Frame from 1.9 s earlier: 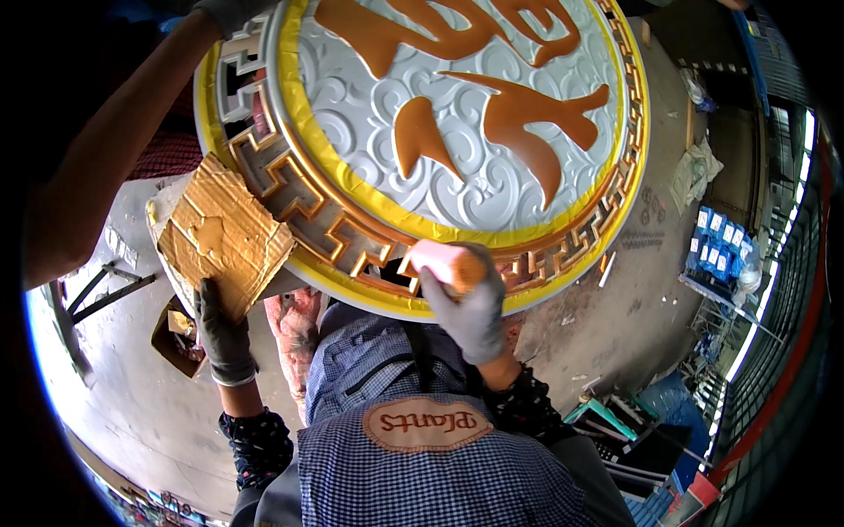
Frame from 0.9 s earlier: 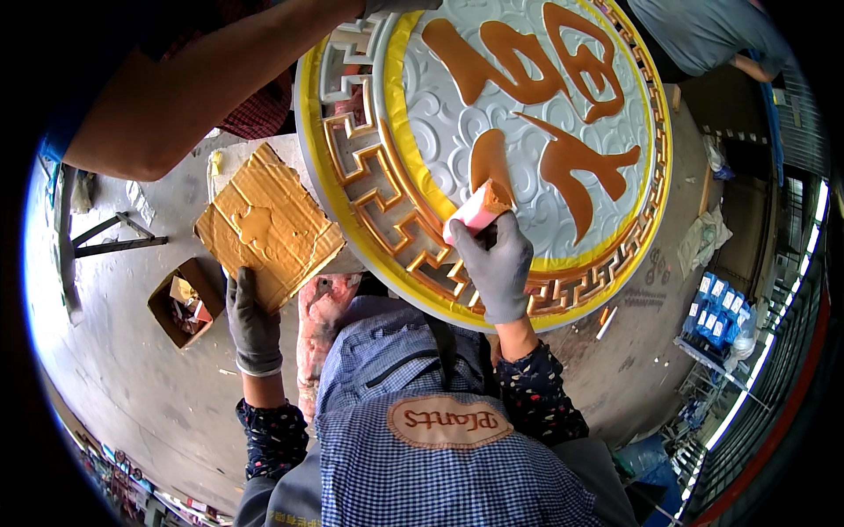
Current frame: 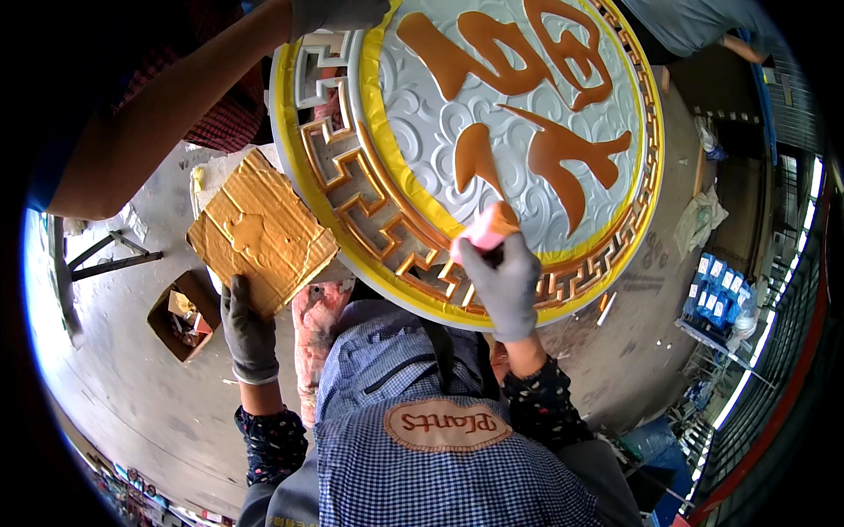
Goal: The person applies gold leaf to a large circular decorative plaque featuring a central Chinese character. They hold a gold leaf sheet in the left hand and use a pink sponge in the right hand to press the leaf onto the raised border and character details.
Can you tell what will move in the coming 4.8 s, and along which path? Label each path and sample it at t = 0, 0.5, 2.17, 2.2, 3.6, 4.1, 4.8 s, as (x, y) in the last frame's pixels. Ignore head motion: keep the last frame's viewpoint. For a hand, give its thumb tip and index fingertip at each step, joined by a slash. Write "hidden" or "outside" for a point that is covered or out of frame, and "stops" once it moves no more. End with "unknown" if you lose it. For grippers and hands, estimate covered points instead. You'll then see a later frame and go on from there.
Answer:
gold-coated cardboard square: (261, 232) (273, 234) (302, 242) (293, 238) (262, 227) (260, 226) (255, 227)
pink sponge with gold-stained end: (485, 231) (528, 256) (482, 264) (486, 255) (481, 225) (502, 249) (502, 249)
left hand: (252, 295)/(234, 267) (242, 286)/(250, 265) (274, 285)/(281, 263) (266, 284)/(271, 261) (236, 274)/(238, 253) (229, 274)/(237, 254) (228, 276)/(232, 258)
right hand: (463, 244)/(487, 241) (500, 262)/(521, 261) (454, 281)/(469, 267) (461, 271)/(474, 260) (454, 233)/(476, 232) (477, 254)/(497, 253) (477, 257)/(499, 259)

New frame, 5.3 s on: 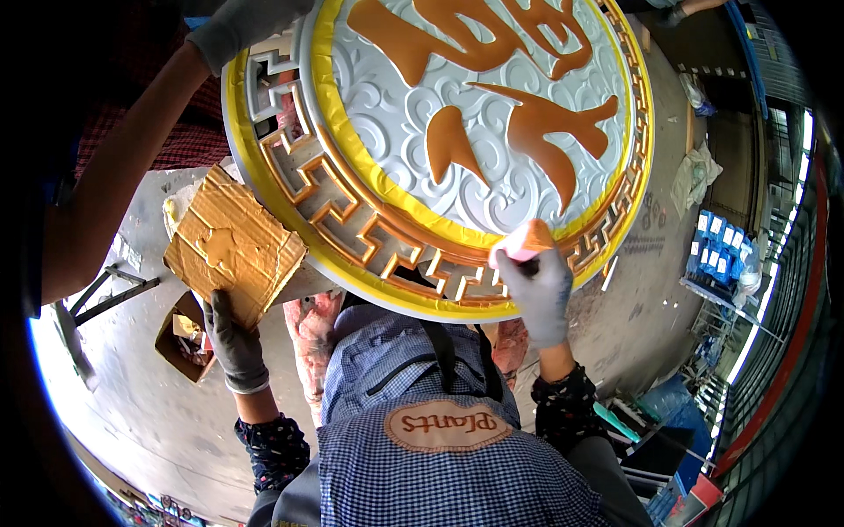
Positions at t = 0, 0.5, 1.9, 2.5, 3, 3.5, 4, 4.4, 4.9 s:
gold-coated cardboard square: (235, 246) (232, 247) (231, 246) (266, 250) (355, 258) (335, 253) (233, 245) stops
pink sponge with gold-stained end: (521, 244) (546, 245) (528, 249) (486, 263) (394, 297) (456, 300) (510, 244) (489, 238) (511, 246)
left hand: (219, 302)/(214, 281) (217, 301)/(212, 279) (220, 302)/(216, 283) (249, 304)/(239, 281) (325, 304)/(332, 278) (302, 299)/(307, 275) (243, 311)/(210, 281) (230, 307)/(216, 287) (239, 309)/(209, 285)
right hand: (498, 254)/(519, 250) (521, 254)/(541, 249) (499, 260)/(523, 253) (460, 282)/(480, 258) (382, 306)/(388, 276) (436, 309)/(451, 288) (485, 255)/(505, 249) (465, 252)/(489, 246) (487, 257)/(513, 255)

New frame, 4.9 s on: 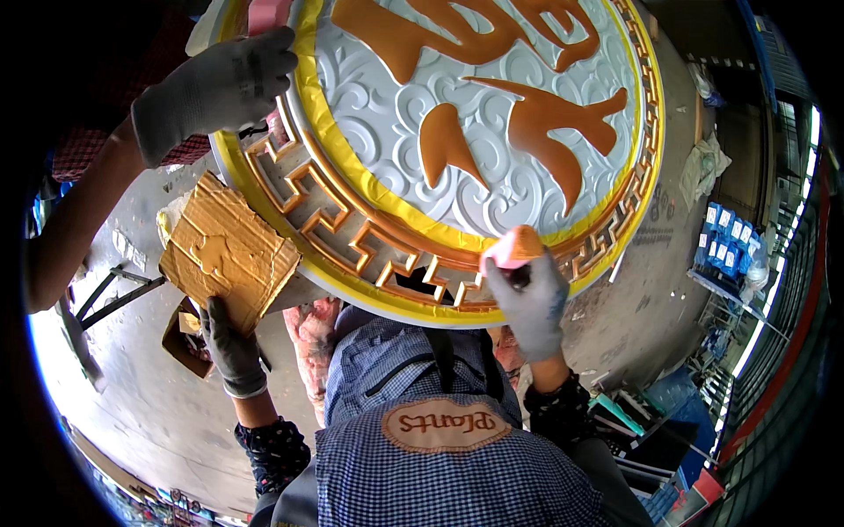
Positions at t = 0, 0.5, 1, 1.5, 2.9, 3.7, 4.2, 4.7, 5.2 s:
gold-coated cardboard square: (228, 252) (227, 255) (219, 252) (216, 253) (305, 313) (566, 377) (597, 371) (621, 366) (663, 305)
pink sponge with gold-stained end: (512, 250) (572, 251) (566, 253) (609, 248) (530, 335) (599, 416) (634, 389) (661, 376) (695, 320)
left hand: (239, 314)/(209, 291) (218, 310)/(214, 292) (238, 318)/(206, 293) (229, 311)/(207, 291) (287, 355)/(289, 321) (545, 390)/(546, 373) (583, 390)/(580, 373) (608, 386)/(606, 369) (653, 323)/(649, 307)
right hand: (487, 262)/(514, 260) (548, 260)/(570, 262) (544, 261)/(567, 257) (591, 255)/(609, 244) (510, 349)/(530, 329) (590, 418)/(601, 411) (626, 396)/(631, 390) (656, 382)/(658, 374) (689, 326)/(694, 316)

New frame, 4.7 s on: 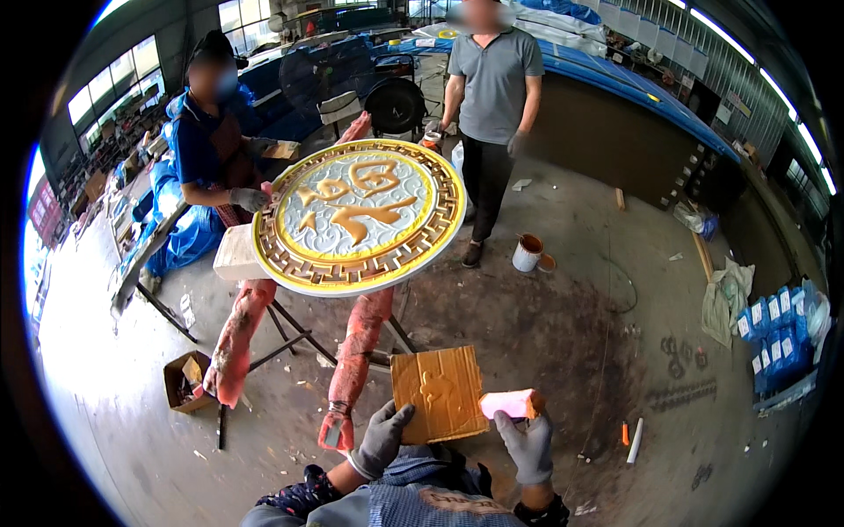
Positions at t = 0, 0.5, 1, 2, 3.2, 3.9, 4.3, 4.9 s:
gold-coated cardboard square: (439, 394) (492, 321) (492, 254) (414, 230) (357, 266) (354, 270) (355, 271) (357, 284)
pink sponge with gold-stained end: (510, 404) (550, 318) (510, 231) (466, 164) (423, 165) (436, 183) (435, 182) (422, 170)
left hand: (409, 406)/(418, 397) (467, 331)/(473, 328) (475, 263)/(477, 264) (411, 243)/(409, 245) (358, 275)/(355, 282) (353, 282)/(350, 286) (354, 283)/(352, 289) (359, 297)/(354, 303)
right hand: (499, 411)/(506, 403) (539, 327)/(546, 315) (507, 240)/(509, 225) (464, 169)/(464, 168) (426, 170)/(421, 164) (436, 188)/(435, 180) (434, 188)/(432, 182) (426, 173)/(422, 167)

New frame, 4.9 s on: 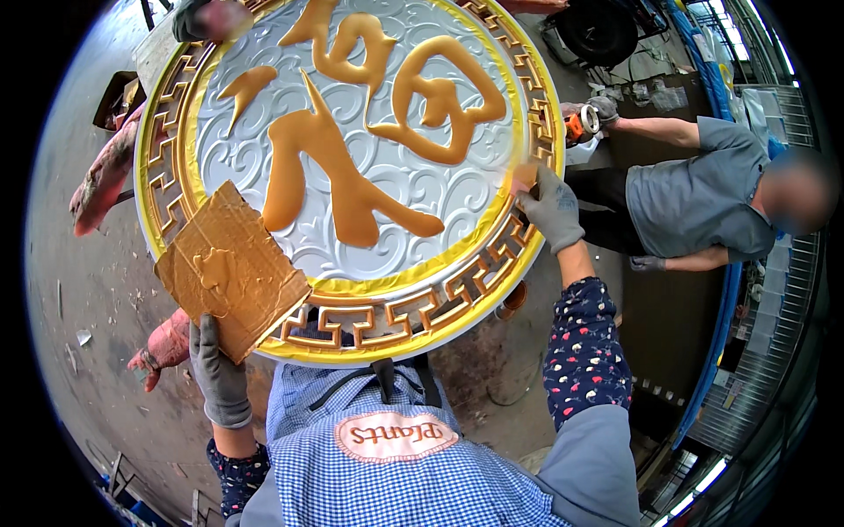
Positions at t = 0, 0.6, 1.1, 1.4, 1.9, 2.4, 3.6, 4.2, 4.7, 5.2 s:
pink sponge with gold-stained end: (520, 179) (501, 225) (499, 233) (447, 278) (487, 243) (481, 253) (484, 243) (379, 293) (401, 280) (391, 285)
right hand: (518, 191)/(526, 176) (491, 235)/(505, 216) (488, 246)/(503, 227) (434, 289)/(453, 267) (473, 258)/(492, 239) (461, 269)/(481, 249) (472, 257)/(490, 242) (374, 307)/(394, 283) (388, 299)/(409, 282) (377, 302)/(400, 286)

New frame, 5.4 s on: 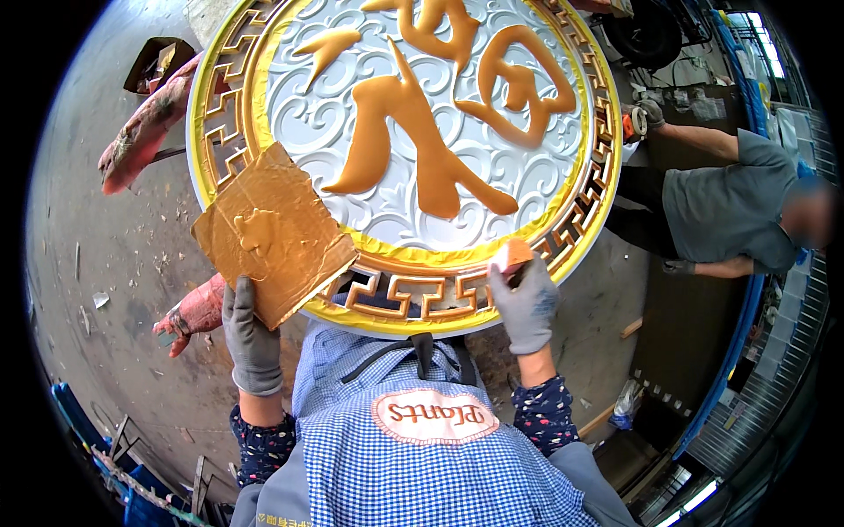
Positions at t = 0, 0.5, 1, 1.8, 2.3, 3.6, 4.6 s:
gold-coated cardboard square: (274, 236) (274, 237) (275, 237) (382, 253) (383, 256) (296, 231) (301, 233)
pink sponge with gold-stained end: (510, 257) (503, 259) (514, 255) (432, 274) (410, 305) (451, 270) (541, 236)
left hand: (239, 283)/(247, 259) (242, 286)/(244, 259) (239, 286)/(248, 263) (343, 284)/(354, 263) (344, 288)/(353, 271) (259, 272)/(265, 250) (261, 273)/(267, 250)
right hand: (489, 268)/(512, 259) (481, 273)/(503, 260) (493, 272)/(515, 254) (415, 290)/(430, 253) (416, 320)/(418, 278) (443, 284)/(463, 258) (527, 248)/(546, 233)

